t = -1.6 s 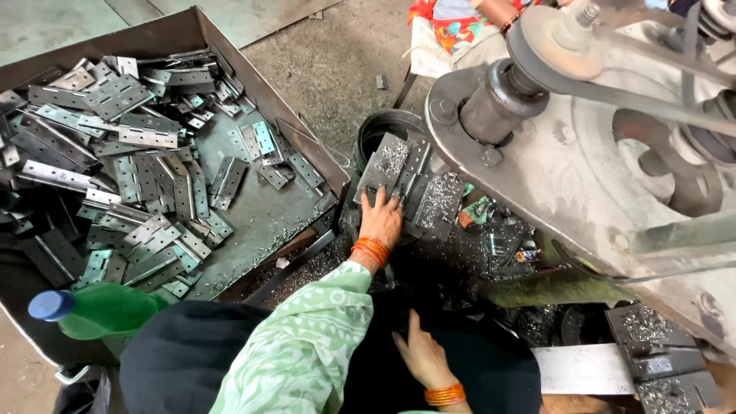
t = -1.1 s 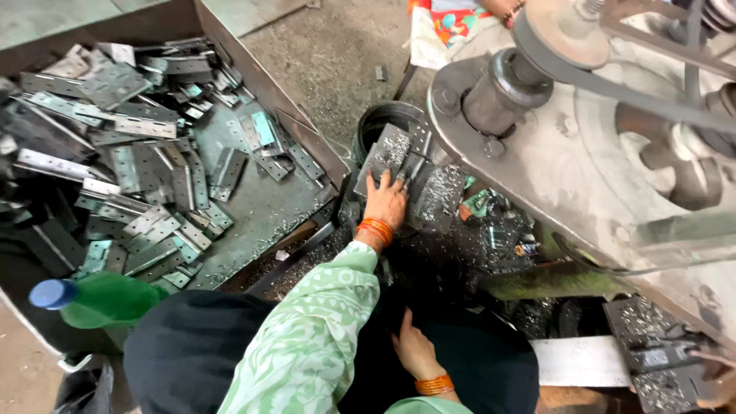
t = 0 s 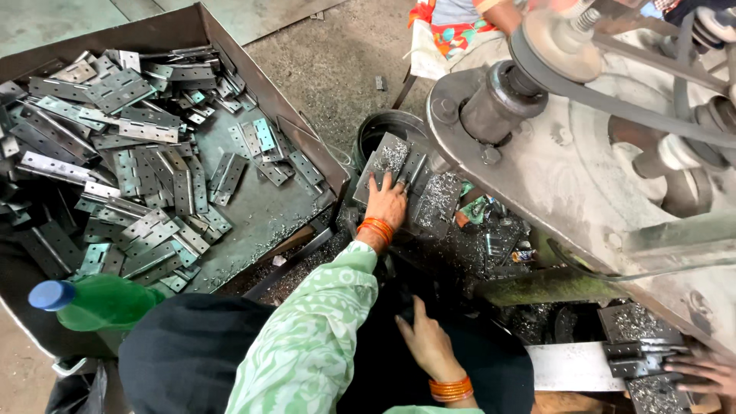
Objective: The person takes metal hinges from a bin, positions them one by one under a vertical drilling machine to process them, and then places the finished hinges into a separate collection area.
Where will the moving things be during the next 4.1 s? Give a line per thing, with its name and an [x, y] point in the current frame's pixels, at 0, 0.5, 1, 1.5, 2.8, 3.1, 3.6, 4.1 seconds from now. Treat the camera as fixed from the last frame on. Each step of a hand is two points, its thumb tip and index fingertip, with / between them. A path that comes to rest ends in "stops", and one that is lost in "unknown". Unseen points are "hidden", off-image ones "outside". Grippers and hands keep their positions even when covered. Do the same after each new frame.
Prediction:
steel hinge: [411, 174] [414, 169] [403, 196] [402, 202] [404, 183] [406, 183] stops
dark metal machine lever: [400, 297] [402, 293] [403, 289] [396, 280] [386, 279] [390, 277] [385, 285] [386, 293]
left hand: [401, 199]/[401, 193] [404, 193]/[403, 185] [387, 226]/[390, 216] [390, 233]/[396, 220] [393, 213]/[392, 205] [392, 212]/[395, 200] [397, 203]/[398, 195] [398, 202]/[398, 195]
right hand: [399, 320]/[419, 297] [385, 337]/[406, 312] [399, 308]/[418, 286] [406, 299]/[417, 285] [378, 309]/[395, 276] [386, 303]/[404, 267] [384, 321]/[397, 284] [384, 320]/[395, 288]

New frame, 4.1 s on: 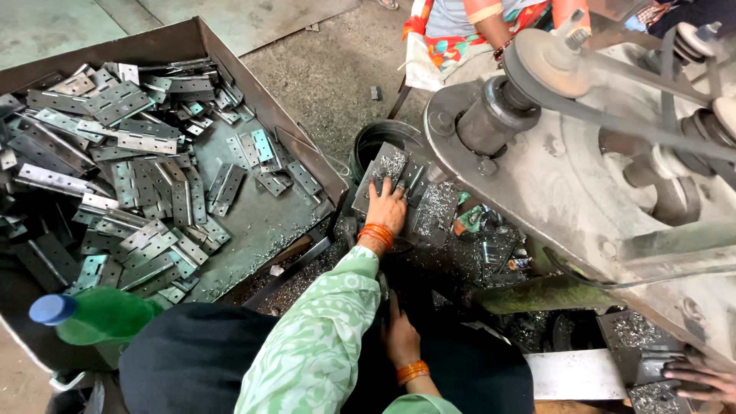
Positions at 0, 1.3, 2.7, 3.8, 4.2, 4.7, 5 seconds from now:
steel hinge: hidden hidden hidden hidden hidden [361, 200] [393, 213]
dark metal machine lever: [386, 294] [385, 274] [386, 269] [386, 268] [390, 268] [388, 273] [383, 275]
left hand: [401, 205]/[400, 199] [255, 197]/[240, 178] [195, 181]/[164, 189] [299, 225]/[292, 220] [258, 203]/[255, 180] [345, 199]/[327, 177] [380, 236]/[365, 218]
right hand: [384, 322]/[396, 290] [389, 296]/[395, 270] [389, 291]/[397, 264] [388, 290]/[394, 264] [390, 291]/[398, 265] [388, 296]/[394, 274] [389, 295]/[392, 274]

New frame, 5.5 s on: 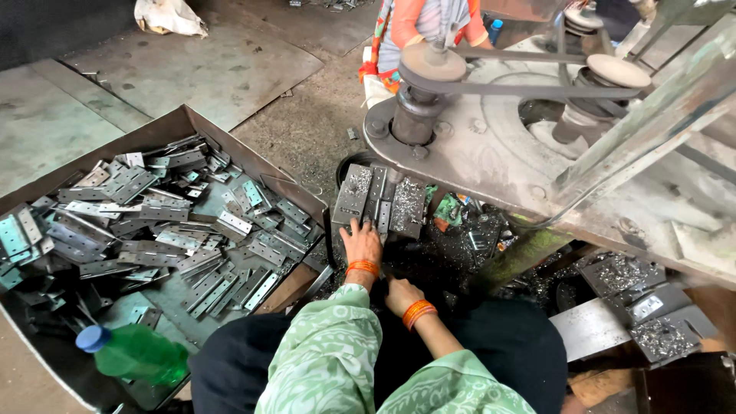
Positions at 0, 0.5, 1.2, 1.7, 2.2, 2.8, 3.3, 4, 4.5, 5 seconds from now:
steel hinge: [377, 214] [376, 203] [377, 199] [375, 194] [378, 193] [374, 189] [376, 187] [377, 190] [377, 223] [386, 219]
left hand: [375, 236]/[373, 233] [371, 227]/[370, 223] [370, 222]/[370, 213] [372, 219]/[371, 212] [373, 216]/[373, 210] [371, 211]/[370, 208] [373, 211]/[372, 204] [372, 216]/[372, 208] [366, 248]/[366, 238] [357, 227]/[355, 220]
right hand: [389, 293]/[387, 278] [390, 291]/[388, 270] [388, 312]/[391, 281] [386, 309]/[389, 281] [388, 317]/[390, 282] [389, 311]/[388, 284] [389, 299]/[389, 276] [387, 301]/[386, 276] [390, 300]/[392, 276] [400, 247]/[409, 227]

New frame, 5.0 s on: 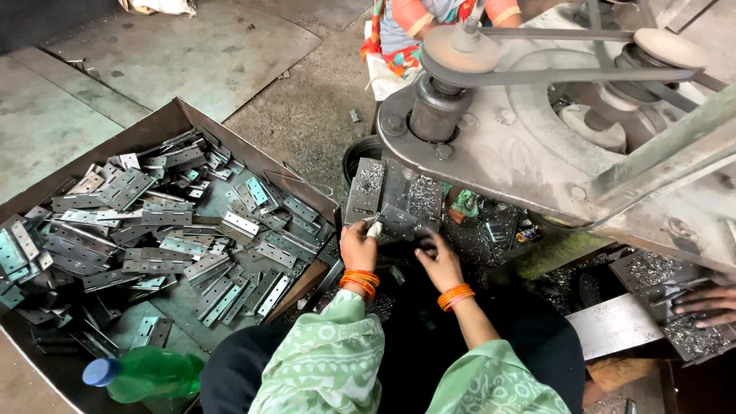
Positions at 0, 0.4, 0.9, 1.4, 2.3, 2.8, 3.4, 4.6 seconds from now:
steel hinge: [401, 224] [396, 217] [384, 215] [395, 214] [392, 204] [391, 203] [388, 199] hidden
dark metal machine lever: [399, 277] [399, 277] [394, 282] [412, 298] [403, 312] [399, 304] [395, 312] [393, 295]
small pointed metal tool: [370, 220] [360, 208] hidden hidden hidden hidden hidden [297, 229]
left hand: [371, 234]/[367, 226] [368, 234]/[362, 216] [381, 244]/[379, 235] [386, 241]/[387, 228] [383, 229]/[383, 220] [384, 226]/[383, 218] [382, 222]/[381, 215] [311, 238]/[296, 226]
right hand: [417, 254]/[426, 232] [415, 239]/[415, 226] [399, 293]/[402, 265] [415, 329]/[420, 298] [403, 342]/[411, 308] [405, 336]/[409, 302] [399, 344]/[406, 307] [402, 320]/[404, 290]

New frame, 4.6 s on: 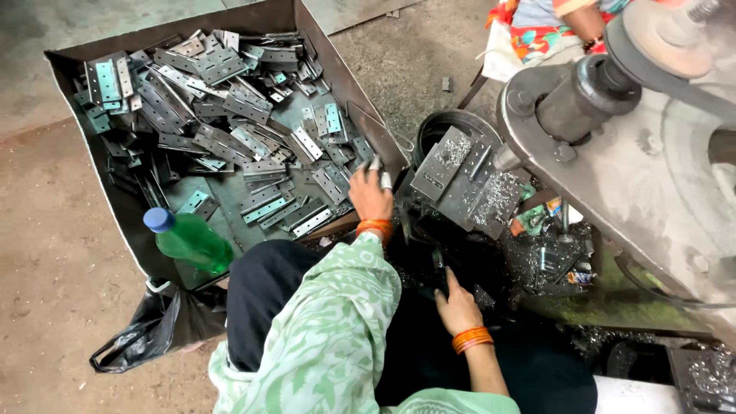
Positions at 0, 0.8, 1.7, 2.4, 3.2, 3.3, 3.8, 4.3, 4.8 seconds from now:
steel hinge: hidden [346, 175] [463, 191] [455, 190] [458, 205] [458, 209] [525, 294] outside outside
small pointed metal tool: [375, 164] hidden hidden hidden [442, 215] [442, 218] [438, 216] [448, 233] [441, 235]
left hand: [384, 178]/[375, 161] [349, 183]/[330, 178] [454, 216]/[454, 201] [446, 218]/[450, 201] [444, 233]/[449, 215] [441, 232]/[443, 219] [435, 227]/[436, 220] [445, 243]/[444, 236] [438, 245]/[437, 238]
right hand: [437, 292]/[450, 267] [436, 289]/[449, 262] [435, 290]/[449, 263] [434, 290]/[448, 263] [459, 229]/[449, 225] [454, 221]/[452, 220] [526, 322]/[511, 314] outside outside

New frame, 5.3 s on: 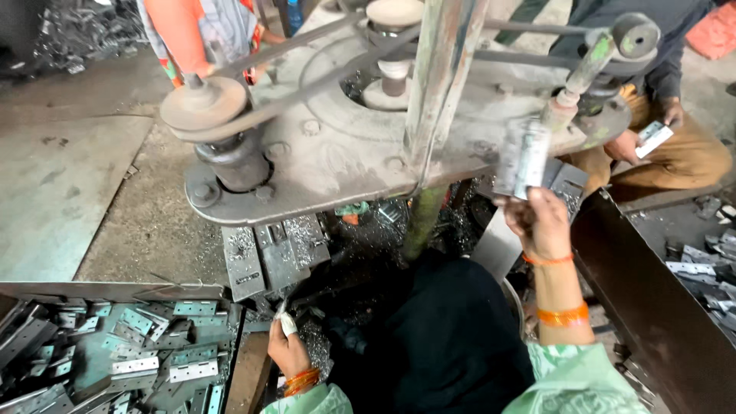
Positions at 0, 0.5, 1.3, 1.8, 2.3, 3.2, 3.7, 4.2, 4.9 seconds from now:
steel hinge: [523, 159] [497, 186] [288, 301] [277, 274] [278, 278] [281, 271] [277, 256] [268, 259] [266, 262]
dark metal machine lever: [348, 336] [348, 336] hidden hidden hidden [316, 317] [316, 311] [334, 335] [322, 327]
small pointed metal tool: [282, 308] [280, 309] [253, 320] hidden hidden hidden hidden hidden hidden
left hand: [286, 317]/[280, 312] [285, 322]/[280, 313] [264, 334]/[252, 322] [281, 302]/[268, 283] [283, 307]/[276, 292] [299, 311]/[282, 284] [282, 295]/[278, 279] [278, 287]/[272, 281] [273, 289]/[268, 280]
right hand: [537, 190]/[518, 199] [505, 212]/[490, 223] [308, 304]/[307, 316] [297, 299]/[295, 309] [299, 299]/[298, 310] [320, 338]/[317, 318] [328, 328]/[331, 303] [341, 357]/[339, 329] [330, 344]/[331, 321]

